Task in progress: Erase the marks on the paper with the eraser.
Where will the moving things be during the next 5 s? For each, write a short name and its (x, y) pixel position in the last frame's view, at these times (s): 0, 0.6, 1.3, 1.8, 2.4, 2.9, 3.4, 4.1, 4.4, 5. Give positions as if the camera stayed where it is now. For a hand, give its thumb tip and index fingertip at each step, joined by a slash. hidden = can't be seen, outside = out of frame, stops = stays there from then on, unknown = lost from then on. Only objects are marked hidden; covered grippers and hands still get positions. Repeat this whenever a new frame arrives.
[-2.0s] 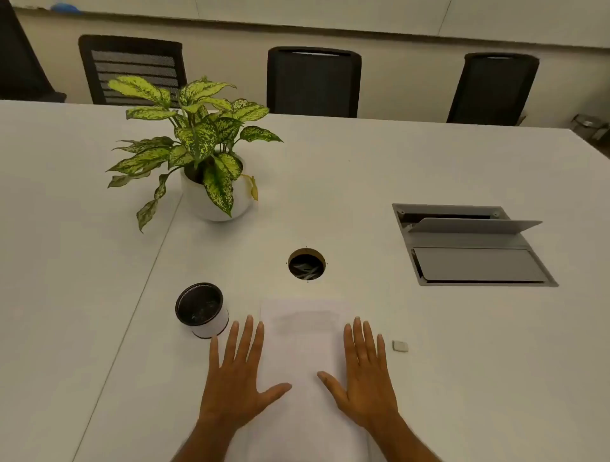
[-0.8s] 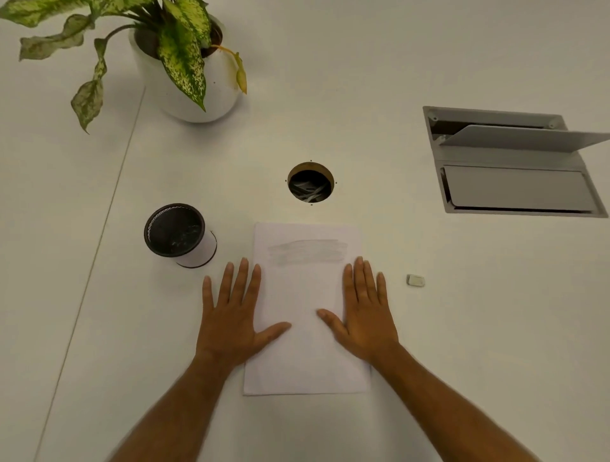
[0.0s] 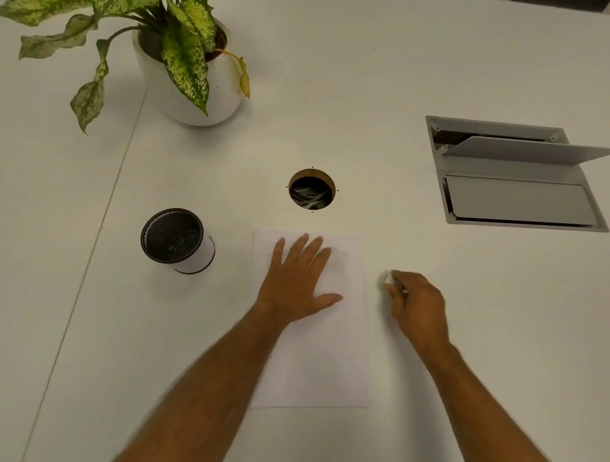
small white eraser: (391, 280) hidden hidden (345, 276) (344, 277) (346, 249) (343, 258) (340, 269) (339, 274) (335, 277)
left hand: (339, 293)/(324, 247) (349, 295)/(337, 231) (351, 294)/(337, 230) (350, 294)/(337, 230) (351, 294)/(337, 229) (351, 295)/(336, 229) (351, 294)/(334, 228) (352, 294)/(332, 227) (347, 291)/(330, 225) (345, 290)/(327, 223)
right hand: (391, 285)/(394, 276) (351, 266)/(348, 273) (353, 263)/(350, 268) (351, 273)/(347, 281) (350, 276)/(347, 282) (351, 250)/(349, 254) (342, 249)/(341, 251) (343, 246)/(340, 251) (345, 272)/(341, 279) (341, 277)/(339, 287)

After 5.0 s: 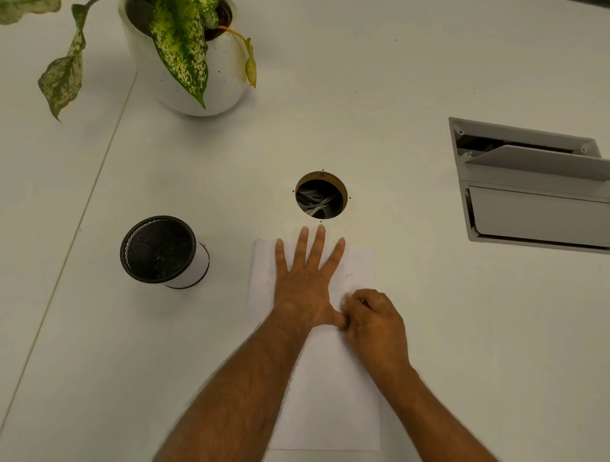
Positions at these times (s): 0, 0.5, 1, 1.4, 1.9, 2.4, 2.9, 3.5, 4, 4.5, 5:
small white eraser: (344, 299) hidden hidden hidden hidden hidden hidden hidden (335, 285) (329, 286) hidden
left hand: (354, 312)/(339, 236) (356, 308)/(337, 236) (359, 313)/(329, 234) (351, 301)/(327, 232) (344, 298)/(322, 231) (357, 316)/(328, 234) (338, 318)/(319, 239) (341, 325)/(319, 238) (337, 309)/(323, 244) (341, 309)/(332, 243) (339, 310)/(331, 242)
right hand: (352, 299)/(349, 311) (348, 282)/(348, 297) (344, 262)/(343, 271) (339, 285)/(339, 292) (343, 298)/(342, 312) (334, 269)/(335, 268) (341, 289)/(339, 298) (339, 275)/(338, 284) (343, 282)/(344, 296) (335, 285)/(336, 295) (334, 307)/(336, 314)

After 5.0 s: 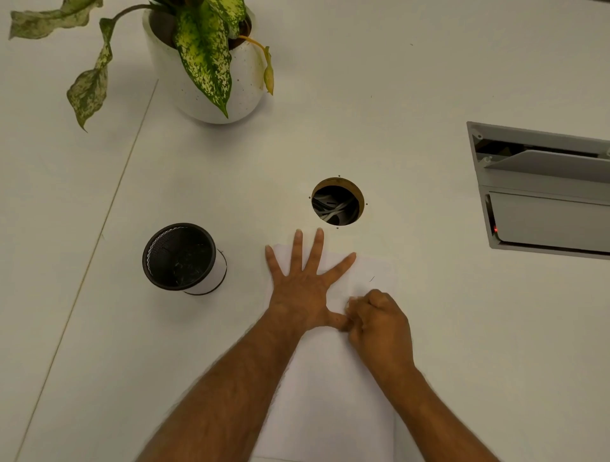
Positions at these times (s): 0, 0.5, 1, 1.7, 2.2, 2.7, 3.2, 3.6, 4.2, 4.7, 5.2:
left hand: (356, 319)/(348, 249) (357, 317)/(345, 246) (360, 317)/(344, 245) (357, 313)/(343, 243) (362, 317)/(339, 242) (360, 316)/(335, 242) (355, 309)/(332, 239) (345, 310)/(332, 238) (354, 319)/(332, 243) (340, 319)/(321, 243) (340, 325)/(322, 244)
right hand: (351, 316)/(354, 322) (352, 306)/(355, 318) (350, 288)/(351, 296) (344, 307)/(348, 317) (339, 284)/(341, 285) (333, 283)/(336, 283) (334, 300)/(336, 302) (332, 315)/(335, 320) (331, 288)/(331, 282) (335, 297)/(337, 307) (334, 280)/(333, 277)

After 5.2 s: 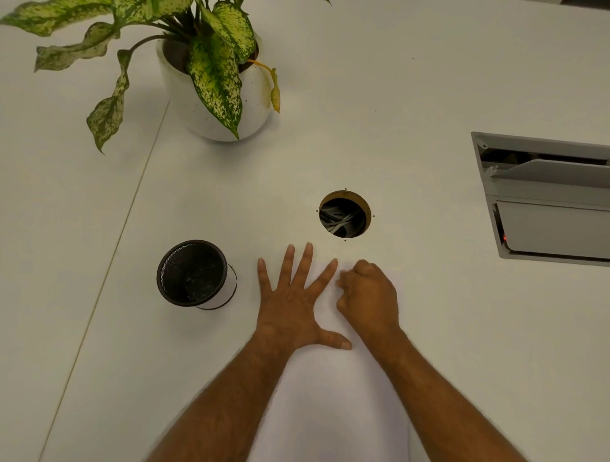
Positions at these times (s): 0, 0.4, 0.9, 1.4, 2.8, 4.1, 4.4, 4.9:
left hand: (350, 338)/(330, 257) (348, 333)/(330, 257) (349, 332)/(330, 257) (350, 336)/(329, 256) (349, 328)/(324, 253) (344, 329)/(314, 252) (349, 328)/(314, 251) (334, 343)/(312, 261)
right hand: (343, 292)/(342, 289) (343, 325)/(347, 337) (340, 309)/(343, 318) (337, 299)/(337, 294) (326, 313)/(330, 310) (325, 318)/(328, 318) (322, 316)/(326, 313) (324, 302)/(323, 294)

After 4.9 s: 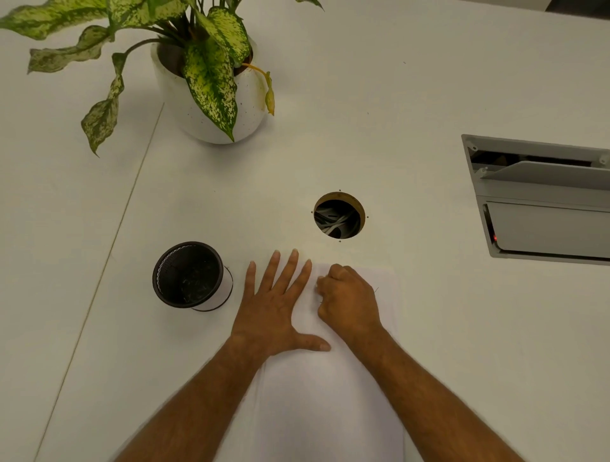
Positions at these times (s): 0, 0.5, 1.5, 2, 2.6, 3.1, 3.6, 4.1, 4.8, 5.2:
small white eraser: hidden hidden hidden hidden hidden (310, 312) (307, 314) (305, 294) (302, 308) hidden
left hand: (330, 342)/(308, 262) (327, 340)/(304, 261) (329, 345)/(304, 261) (329, 342)/(304, 263) (329, 338)/(304, 263) (326, 333)/(301, 262) (322, 335)/(298, 259) (328, 337)/(299, 263) (322, 330)/(296, 258) (327, 339)/(298, 262)
right hand: (320, 302)/(319, 294) (321, 338)/(325, 345) (317, 296)/(315, 291) (314, 304)/(316, 300) (310, 306)/(313, 302) (313, 327)/(316, 326) (304, 323)/(313, 329) (302, 307)/(307, 302) (302, 321)/(308, 324) (300, 301)/(302, 299)

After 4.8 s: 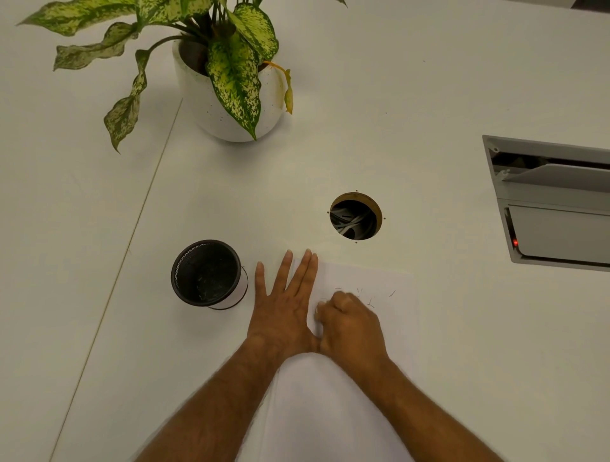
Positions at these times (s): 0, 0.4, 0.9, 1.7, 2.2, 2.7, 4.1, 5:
small white eraser: (317, 310) hidden hidden (311, 305) hidden hidden (310, 299) (414, 346)
left hand: (337, 333)/(312, 258) (343, 342)/(314, 263) (328, 348)/(303, 271) (326, 345)/(301, 271) (327, 348)/(303, 270) stops
right hand: (317, 323)/(324, 326) (315, 302)/(317, 301) (319, 302)/(318, 297) (313, 322)/(315, 315) (307, 301)/(308, 292) (306, 303)/(307, 295) (309, 320)/(310, 310) (426, 346)/(418, 341)

